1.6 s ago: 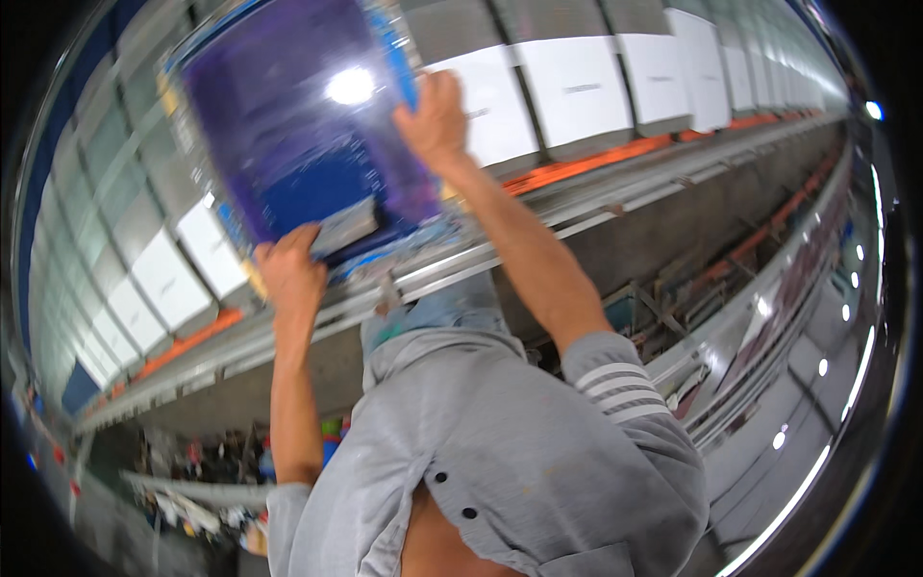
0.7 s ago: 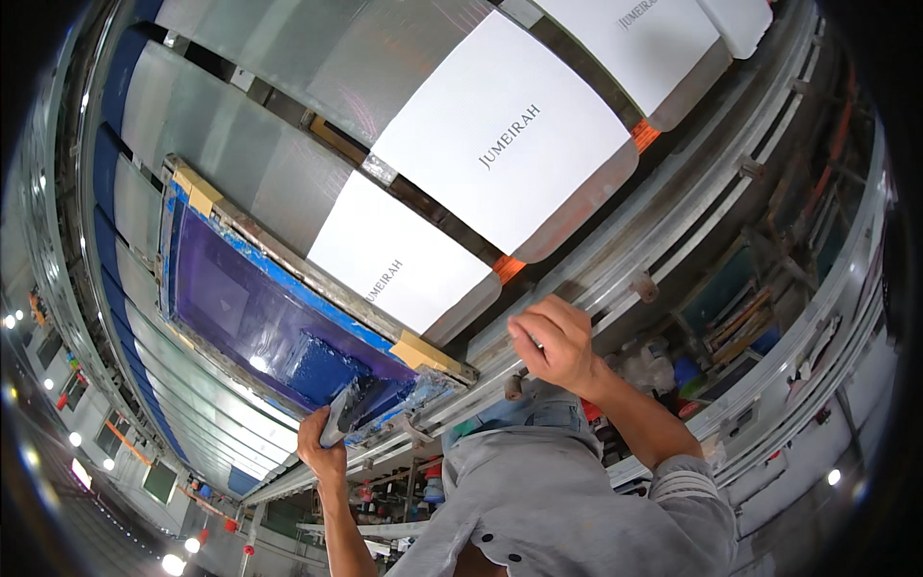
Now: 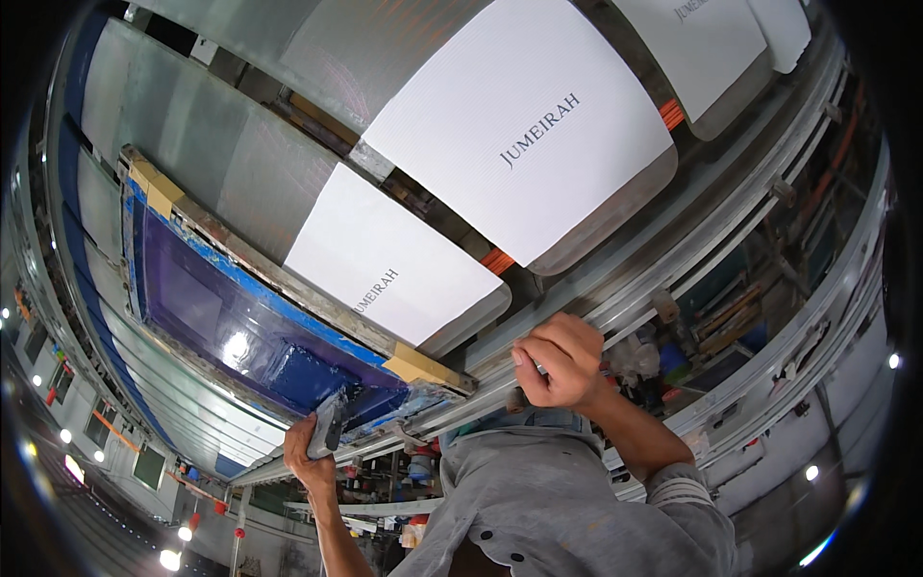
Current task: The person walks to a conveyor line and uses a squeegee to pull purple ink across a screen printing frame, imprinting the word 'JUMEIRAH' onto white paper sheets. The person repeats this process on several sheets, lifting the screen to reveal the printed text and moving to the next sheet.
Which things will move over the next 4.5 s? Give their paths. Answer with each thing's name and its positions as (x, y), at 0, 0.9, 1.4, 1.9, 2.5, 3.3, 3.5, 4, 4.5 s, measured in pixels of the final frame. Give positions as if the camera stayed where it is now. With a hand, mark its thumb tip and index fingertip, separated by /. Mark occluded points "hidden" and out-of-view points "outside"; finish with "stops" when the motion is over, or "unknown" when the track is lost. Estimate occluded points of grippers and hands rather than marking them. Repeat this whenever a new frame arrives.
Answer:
purple screen printing frame: (260, 323) (260, 323) (260, 323) (260, 323) (260, 323) (246, 348) (248, 338) (250, 351) (235, 389)
grey squeegee: (329, 424) (348, 405) (263, 361) (290, 374) (283, 361) (309, 429) (305, 427) (317, 424) (295, 421)
left hand: (324, 432)/(314, 419) (340, 430)/(326, 408) (271, 375)/(266, 355) (289, 388)/(290, 370) (280, 385)/(277, 363) (310, 435)/(299, 428) (305, 431)/(303, 429) (313, 428)/(311, 423) (293, 421)/(293, 419)
right hand: (524, 348)/(525, 345) (525, 318)/(532, 312) (286, 361)/(264, 350) (307, 370)/(300, 364) (293, 326)/(288, 269) (281, 330)/(265, 306) (280, 328)/(267, 305) (271, 344)/(257, 319) (301, 417)/(295, 418)

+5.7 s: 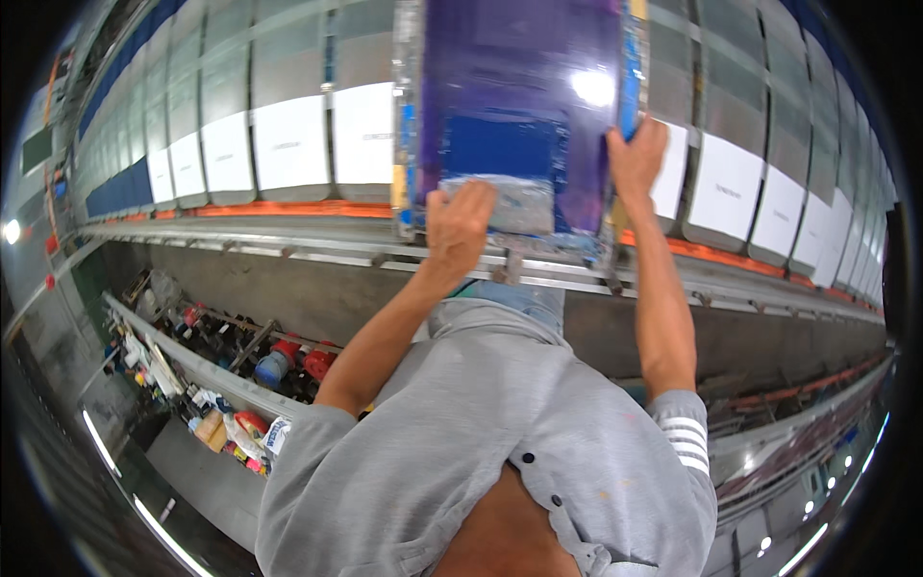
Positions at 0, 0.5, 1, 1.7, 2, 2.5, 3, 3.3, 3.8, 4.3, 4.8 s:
purple screen printing frame: (519, 101) (423, 84) (437, 96) (398, 92) (398, 92) (398, 92) (416, 90) (354, 86) (356, 93) (308, 103) (308, 103)
grey squeegee: (499, 203) (391, 186) (404, 180) (391, 164) (393, 117) (397, 142) (376, 197) (316, 188) (306, 181) (300, 143) (297, 174)
left hand: (478, 210)/(496, 189) (370, 192)/(381, 179) (382, 189)/(386, 184) (376, 164)/(381, 163) (366, 124)/(384, 119) (362, 145)/(380, 136) (360, 203)/(370, 186) (299, 194)/(310, 179) (289, 188)/(294, 185) (283, 148)/(295, 141) (285, 171)/(291, 167)
right hand: (615, 129)/(646, 113) (513, 109)/(546, 90) (517, 106)/(549, 90) (423, 165)/(418, 158) (426, 122)/(422, 117) (435, 138)/(464, 118) (500, 108)/(530, 92) (423, 104)/(452, 81) (408, 102)/(433, 83) (303, 127)/(316, 99) (318, 171)/(315, 163)

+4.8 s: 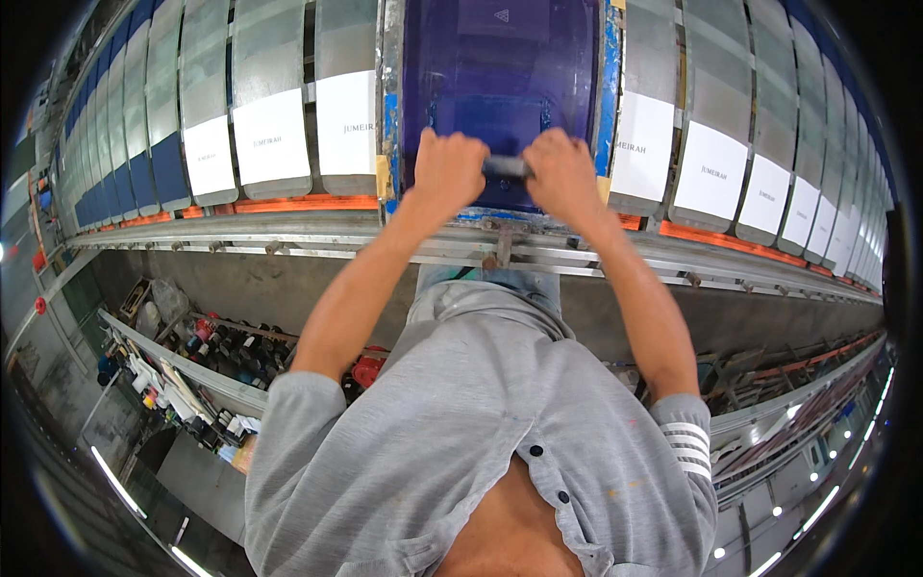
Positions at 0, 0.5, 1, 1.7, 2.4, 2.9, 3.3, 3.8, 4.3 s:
purple screen printing frame: (499, 81) (499, 81) (492, 84) (401, 78) (374, 88) (374, 88) (374, 88) (389, 95) (324, 90)
grey squeegee: (496, 167) (494, 187) (487, 178) (374, 180) (376, 127) (370, 165) (369, 176) (367, 150) (298, 187)
left hand: (473, 161)/(479, 157) (468, 176)/(484, 168) (463, 184)/(483, 162) (350, 189)/(362, 172) (354, 130)/(363, 126) (350, 161)/(360, 158) (352, 170)/(360, 171) (340, 156)/(358, 138) (282, 194)/(292, 177)
right hand: (536, 170)/(533, 159) (527, 187)/(532, 169) (591, 111)/(620, 99) (485, 95)/(520, 76) (397, 116)/(404, 91) (400, 165)/(399, 155) (392, 176)/(395, 161) (473, 96)/(510, 77) (404, 90)/(434, 65)

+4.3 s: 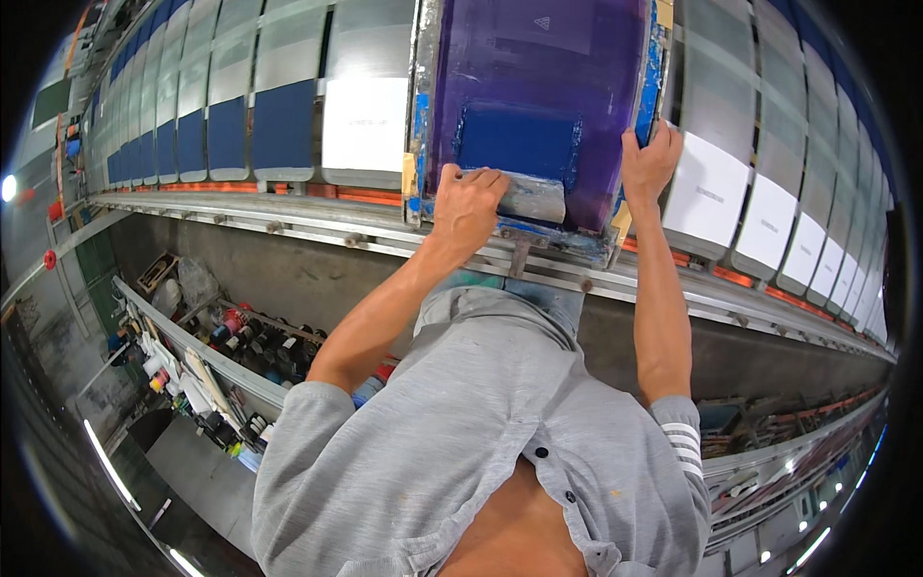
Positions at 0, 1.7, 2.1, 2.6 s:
purple screen printing frame: (537, 95) (495, 89) (495, 89) (500, 96)
grey squeegee: (513, 195) (494, 123) (485, 146) (465, 192)
left hand: (487, 197)/(508, 181) (467, 118)/(483, 116) (456, 141)/(473, 135) (442, 197)/(463, 178)
right hand: (634, 133)/(664, 121) (526, 135)/(523, 124) (531, 149)/(552, 130) (594, 122)/(623, 110)

